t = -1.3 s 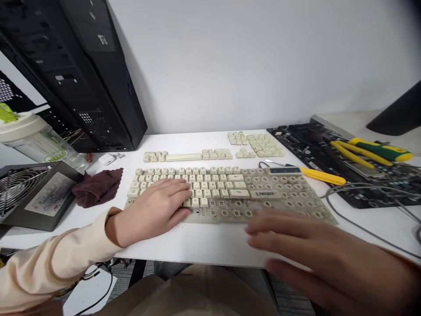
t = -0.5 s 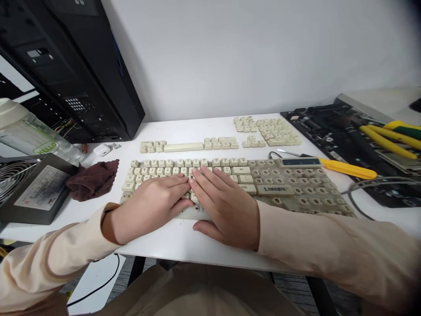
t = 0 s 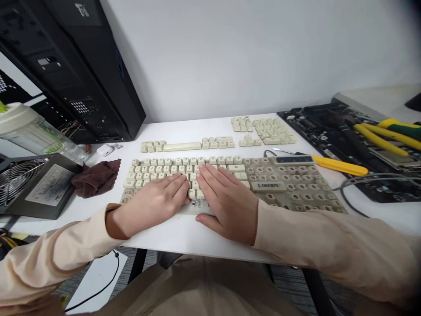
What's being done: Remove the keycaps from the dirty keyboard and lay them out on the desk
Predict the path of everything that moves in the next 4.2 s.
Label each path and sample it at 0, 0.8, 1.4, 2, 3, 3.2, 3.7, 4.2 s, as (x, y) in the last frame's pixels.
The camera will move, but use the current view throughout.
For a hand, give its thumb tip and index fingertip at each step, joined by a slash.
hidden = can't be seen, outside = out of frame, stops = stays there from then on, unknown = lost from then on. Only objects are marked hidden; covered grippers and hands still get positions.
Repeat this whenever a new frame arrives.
left hand: (188, 198)/(188, 184) (208, 196)/(205, 184) (204, 198)/(203, 186) (205, 199)/(203, 187) (204, 199)/(202, 185) (205, 198)/(202, 185) (205, 198)/(203, 187) (206, 196)/(211, 203)
right hand: (193, 216)/(194, 177) (207, 219)/(203, 181) (207, 224)/(203, 183) (204, 228)/(202, 182) (206, 223)/(202, 181) (206, 223)/(201, 181) (205, 224)/(202, 181) (209, 216)/(204, 181)

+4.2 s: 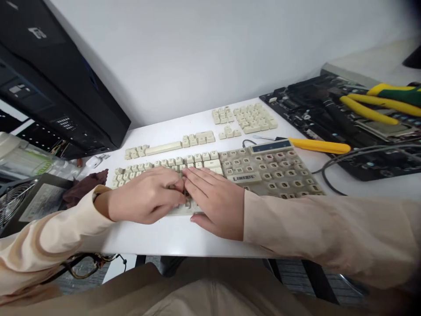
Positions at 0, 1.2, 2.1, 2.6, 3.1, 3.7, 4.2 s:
yellow-handled screwdriver: (310, 145) (310, 145) (312, 145) (313, 144) (373, 119) (329, 118) hidden
left hand: (177, 198)/(185, 203) (201, 208)/(191, 212) (198, 198)/(198, 209) (198, 203)/(206, 208) (199, 197)/(212, 202) (253, 121)/(251, 123) (261, 124)/(250, 131)
right hand: (188, 216)/(181, 182) (203, 220)/(193, 185) (259, 153)/(245, 144) (322, 149)/(308, 144) (404, 123)/(402, 112) (318, 108)/(311, 110) (270, 125)/(267, 125)

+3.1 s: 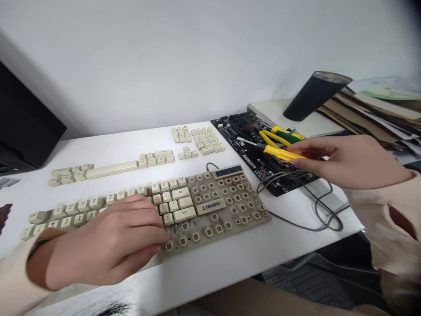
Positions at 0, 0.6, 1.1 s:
yellow-handled screwdriver: (276, 153) (255, 149) hidden
left hand: (156, 243)/(171, 246) (207, 147)/(205, 148) (213, 149)/(205, 153)
right hand: (289, 158)/(288, 150) (249, 141)/(245, 141) (219, 149)/(217, 149)

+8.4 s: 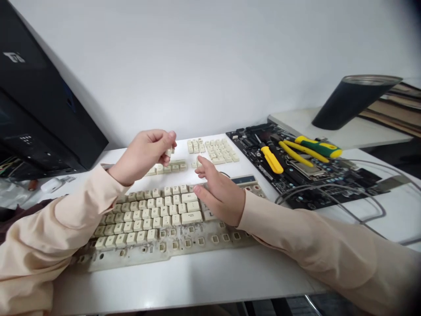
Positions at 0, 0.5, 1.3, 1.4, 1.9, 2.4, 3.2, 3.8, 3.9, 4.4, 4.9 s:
small cream keycap: (171, 149) (159, 173) (180, 143) stops
left hand: (181, 135)/(175, 151) (162, 180)/(166, 173) (184, 143)/(183, 141) (185, 143)/(184, 141) (181, 144)/(185, 144) (183, 145)/(184, 143) (183, 144)/(183, 140) (192, 182)/(186, 192) (192, 183)/(184, 192) (193, 177)/(184, 191) (192, 177)/(184, 190)
right hand: (195, 186)/(196, 158) (198, 187)/(191, 166) (203, 192)/(189, 172) (203, 192)/(190, 172) (202, 191)/(189, 171) (201, 192)/(190, 170) (200, 192)/(189, 170) (213, 188)/(200, 171) (212, 188)/(199, 171) (207, 186)/(196, 169) (199, 188)/(194, 178)

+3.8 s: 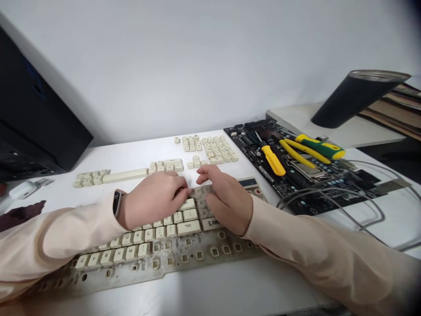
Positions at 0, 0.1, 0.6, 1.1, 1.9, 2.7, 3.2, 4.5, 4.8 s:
small cream keycap: hidden hidden hidden hidden (162, 166) (172, 181) (173, 183) (174, 189) (173, 188)
small cream keycap: hidden hidden hidden hidden (159, 179) (169, 196) (170, 197) (170, 203) (169, 201)
left hand: (188, 187)/(181, 197) (189, 188)/(179, 197) (189, 181)/(179, 196) (187, 181)/(179, 194) (173, 150)/(167, 165) (183, 168)/(181, 182) (184, 170)/(181, 184) (184, 177)/(181, 190) (184, 173)/(181, 187)
right hand: (212, 194)/(197, 174) (210, 193)/(196, 174) (205, 191)/(193, 172) (196, 193)/(190, 181) (196, 191)/(187, 173) (187, 203)/(189, 211) (189, 204)/(190, 215) (199, 209)/(188, 211) (207, 203)/(189, 205)

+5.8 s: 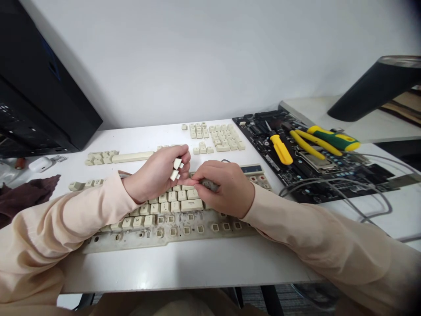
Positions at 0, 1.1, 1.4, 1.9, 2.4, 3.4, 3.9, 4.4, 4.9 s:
small cream keycap: (178, 163) (181, 171) (183, 175) (183, 178) (183, 178) (186, 191) (195, 180) (179, 110) (177, 126)
small cream keycap: (174, 176) (175, 183) (176, 186) (175, 190) (175, 190) (173, 198) (150, 186) (161, 123) (171, 126)
left hand: (187, 151)/(184, 163) (195, 156)/(190, 175) (198, 158)/(190, 180) (200, 161)/(190, 184) (201, 160)/(191, 182) (205, 173)/(203, 190) (158, 194)/(160, 176) (159, 129)/(163, 127) (170, 129)/(173, 123)
right hand: (197, 181)/(196, 187) (192, 203)/(185, 209) (190, 204)/(186, 213) (187, 207)/(188, 217) (187, 206)/(190, 220) (186, 194)/(189, 192) (198, 184)/(188, 180) (183, 114)/(176, 112) (179, 127)/(177, 125)

